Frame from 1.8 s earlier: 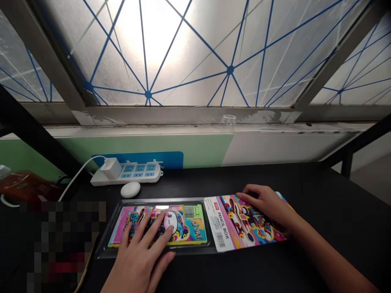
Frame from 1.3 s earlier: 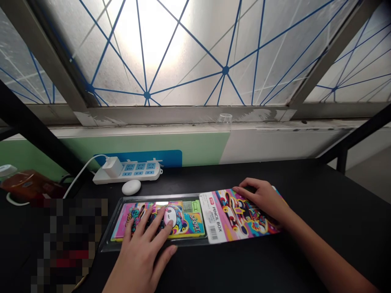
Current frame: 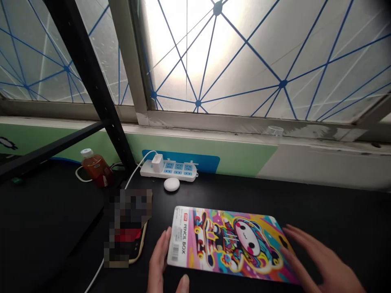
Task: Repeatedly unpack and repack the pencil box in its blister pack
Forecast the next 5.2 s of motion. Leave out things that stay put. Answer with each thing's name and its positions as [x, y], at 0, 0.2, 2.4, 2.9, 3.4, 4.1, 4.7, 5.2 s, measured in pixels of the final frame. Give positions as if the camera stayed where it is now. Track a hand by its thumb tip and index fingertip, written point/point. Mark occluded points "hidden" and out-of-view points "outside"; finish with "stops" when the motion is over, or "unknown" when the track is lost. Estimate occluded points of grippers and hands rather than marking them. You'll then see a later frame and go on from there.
colorful cartoon pencil box: hidden hidden hidden hidden [226, 263] [208, 257] [208, 230] [217, 226]
printed cardboard backing card: [237, 244] [227, 244] hidden hidden [310, 276] outside outside outside
clear plastic blister tray: hidden hidden hidden hidden [218, 267] [206, 252] [211, 223] [220, 221]

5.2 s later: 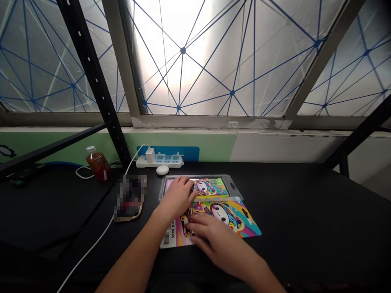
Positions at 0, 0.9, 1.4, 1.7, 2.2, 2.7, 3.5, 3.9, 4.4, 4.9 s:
colorful cartoon pencil box: [197, 189] [196, 187] [208, 223] [207, 230] [209, 223] [209, 221] [214, 219] [208, 221] stops
printed cardboard backing card: [210, 223] [212, 207] stops
left hand: [197, 193]/[196, 183] [186, 183]/[182, 174] [178, 235]/[185, 222] [178, 245]/[176, 215] [177, 240]/[177, 205] [177, 237]/[171, 198] [184, 237]/[179, 210] [181, 228]/[179, 211] [182, 241]/[176, 206] [179, 240]/[175, 204]
right hand: [193, 232]/[185, 225] [214, 191]/[215, 181] [244, 237]/[237, 232] [239, 243]/[237, 238] [243, 247]/[234, 220] [239, 239]/[231, 216] [246, 234]/[245, 213] [231, 205]/[229, 196] [200, 214]/[203, 205] [199, 212]/[201, 206]

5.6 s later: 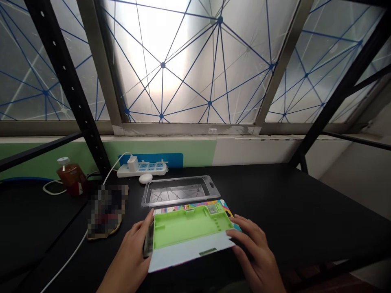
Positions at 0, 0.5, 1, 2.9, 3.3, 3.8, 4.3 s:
colorful cartoon pencil box: [192, 232] [191, 228] [189, 196] [174, 196] [172, 198] stops
printed cardboard backing card: [192, 208] [192, 208] [192, 208] [227, 199] [229, 188] [231, 184] [235, 183]
clear plastic blister tray: [180, 191] [180, 191] [180, 191] [176, 198] [172, 200] stops
left hand: [157, 246]/[152, 210] [158, 241]/[150, 209] [154, 212]/[153, 187] [181, 205]/[186, 193] [181, 207]/[183, 199] stops
right hand: [234, 245]/[228, 235] [225, 234]/[224, 214] [216, 204]/[219, 192] [202, 211]/[210, 210] [221, 182]/[234, 191] [225, 178]/[233, 187] [228, 176]/[233, 185]

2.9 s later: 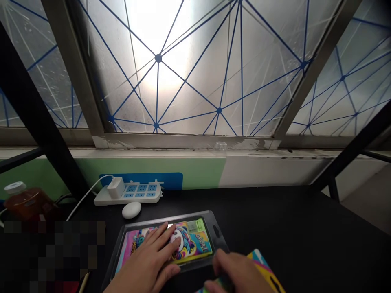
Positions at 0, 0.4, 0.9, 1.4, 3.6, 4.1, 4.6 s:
colorful cartoon pencil box: [165, 246] [163, 250] [161, 251] [161, 250] hidden hidden outside
printed cardboard backing card: [250, 283] [250, 250] [252, 241] [259, 241] hidden outside outside
clear plastic blister tray: [168, 247] [162, 252] [160, 257] [161, 256] hidden hidden [187, 281]
left hand: [174, 265]/[183, 240] [174, 269]/[178, 250] stops
right hand: [206, 281]/[218, 277] [233, 221]/[251, 236] [238, 215]/[248, 228] [242, 213]/[248, 224] unknown

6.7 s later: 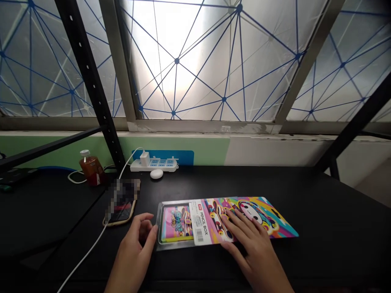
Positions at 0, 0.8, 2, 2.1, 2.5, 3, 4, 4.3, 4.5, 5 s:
colorful cartoon pencil box: [192, 223] [187, 210] [194, 192] [194, 192] [193, 191] [194, 192] [203, 233] [203, 238] [205, 239] [210, 240]
printed cardboard backing card: [241, 219] [270, 220] [200, 232] [200, 233] [196, 222] [200, 210] stops
clear plastic blister tray: [191, 225] [187, 212] [197, 192] stops
left hand: [155, 224]/[151, 217] [197, 221]/[191, 201] [192, 197]/[191, 188] unknown
right hand: [221, 238]/[218, 217] [268, 231]/[247, 216] [194, 244]/[185, 226] [194, 243]/[186, 225] [194, 221]/[188, 218] [204, 188]/[201, 182] [239, 239]/[223, 227] [230, 260]/[223, 233] [238, 254]/[229, 226] [243, 231]/[237, 223]

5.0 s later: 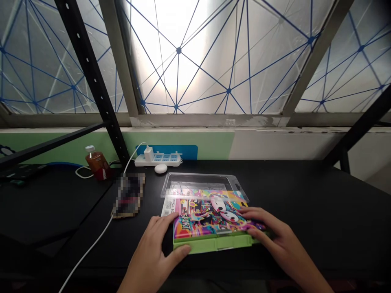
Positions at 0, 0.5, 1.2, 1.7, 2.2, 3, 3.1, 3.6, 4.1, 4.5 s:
colorful cartoon pencil box: [216, 232] [211, 217] [212, 224] [213, 224] [213, 223] [200, 178] [202, 183] [200, 184] [190, 181] [187, 181]
printed cardboard backing card: [206, 207] [206, 207] [206, 207] [206, 207] [206, 207] [206, 207] [206, 207] [204, 187] [210, 183] [213, 180]
clear plastic blister tray: [204, 186] [204, 186] [204, 186] [204, 186] [204, 186] [204, 186] [204, 186] [201, 180] [191, 175] [189, 175]
left hand: [183, 243]/[175, 210] [181, 208]/[182, 222] [184, 228]/[174, 200] [186, 242]/[175, 201] [184, 234]/[169, 199] [180, 186]/[178, 172] [179, 190]/[177, 177] [193, 198]/[193, 178] [185, 194]/[184, 178] [183, 193]/[181, 179]
right hand: [249, 223]/[243, 216] [243, 197]/[241, 204] [209, 209]/[204, 206] [213, 200]/[211, 206] [260, 239]/[256, 221] [223, 183]/[221, 173] [222, 184]/[219, 176] [205, 238]/[194, 218] unknown

